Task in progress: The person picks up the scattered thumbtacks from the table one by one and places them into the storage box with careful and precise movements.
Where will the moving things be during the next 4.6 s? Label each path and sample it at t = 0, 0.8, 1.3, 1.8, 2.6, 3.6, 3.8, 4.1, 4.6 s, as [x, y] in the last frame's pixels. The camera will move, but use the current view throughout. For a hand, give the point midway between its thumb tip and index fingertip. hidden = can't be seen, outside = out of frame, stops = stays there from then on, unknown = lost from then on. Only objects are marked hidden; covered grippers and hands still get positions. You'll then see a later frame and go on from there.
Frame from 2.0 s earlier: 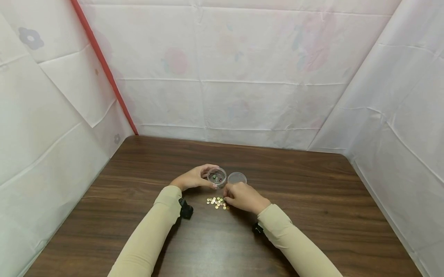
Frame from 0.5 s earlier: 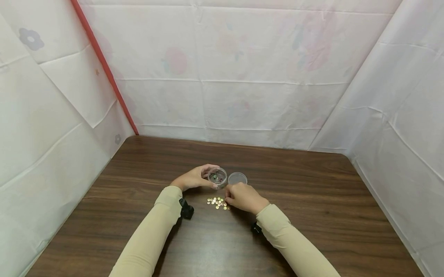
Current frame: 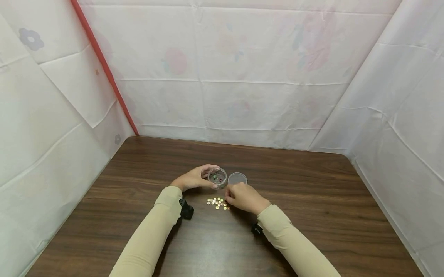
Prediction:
gold thumbtack: [225, 199] [223, 190] [221, 182] [218, 178] [217, 178] hidden hidden hidden hidden
right hand: [221, 199] [218, 190] [214, 182] [212, 180] [211, 179] [220, 194] [221, 198] [221, 204] [222, 209]

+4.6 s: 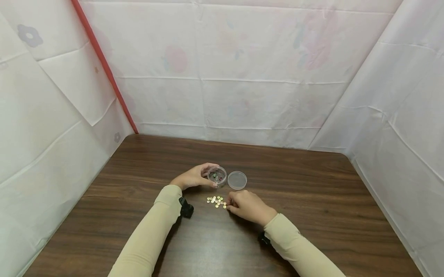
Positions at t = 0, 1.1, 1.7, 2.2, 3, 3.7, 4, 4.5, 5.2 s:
gold thumbtack: [228, 206] [228, 205] [228, 202] [226, 190] [219, 177] [219, 177] hidden hidden hidden
right hand: [222, 207] [223, 205] [222, 203] [221, 190] [213, 177] [213, 178] [213, 178] [219, 177] [221, 193]

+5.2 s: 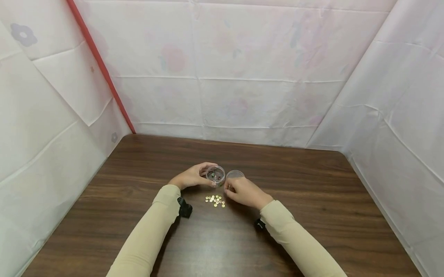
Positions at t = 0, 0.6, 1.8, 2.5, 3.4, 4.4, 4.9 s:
gold thumbtack: [223, 202] [223, 202] [223, 200] [222, 196] [219, 177] [218, 176] hidden
right hand: [219, 192] [217, 201] [217, 201] [217, 197] [212, 178] [212, 176] [217, 178]

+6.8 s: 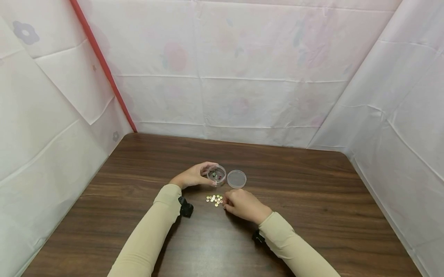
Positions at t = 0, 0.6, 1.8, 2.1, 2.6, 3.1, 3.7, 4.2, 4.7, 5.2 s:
gold thumbtack: [224, 205] [225, 205] [225, 202] [225, 200] [224, 193] [222, 181] [220, 176] [220, 175] hidden hidden
right hand: [219, 206] [219, 205] [219, 201] [219, 200] [218, 192] [216, 180] [214, 176] [214, 176] [214, 176] [217, 183]

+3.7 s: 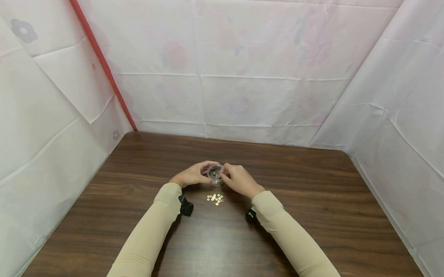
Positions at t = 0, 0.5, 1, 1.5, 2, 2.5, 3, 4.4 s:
right hand: [215, 175] [214, 175] [215, 175] [217, 182] [215, 192] [213, 197] [214, 198] [213, 193]

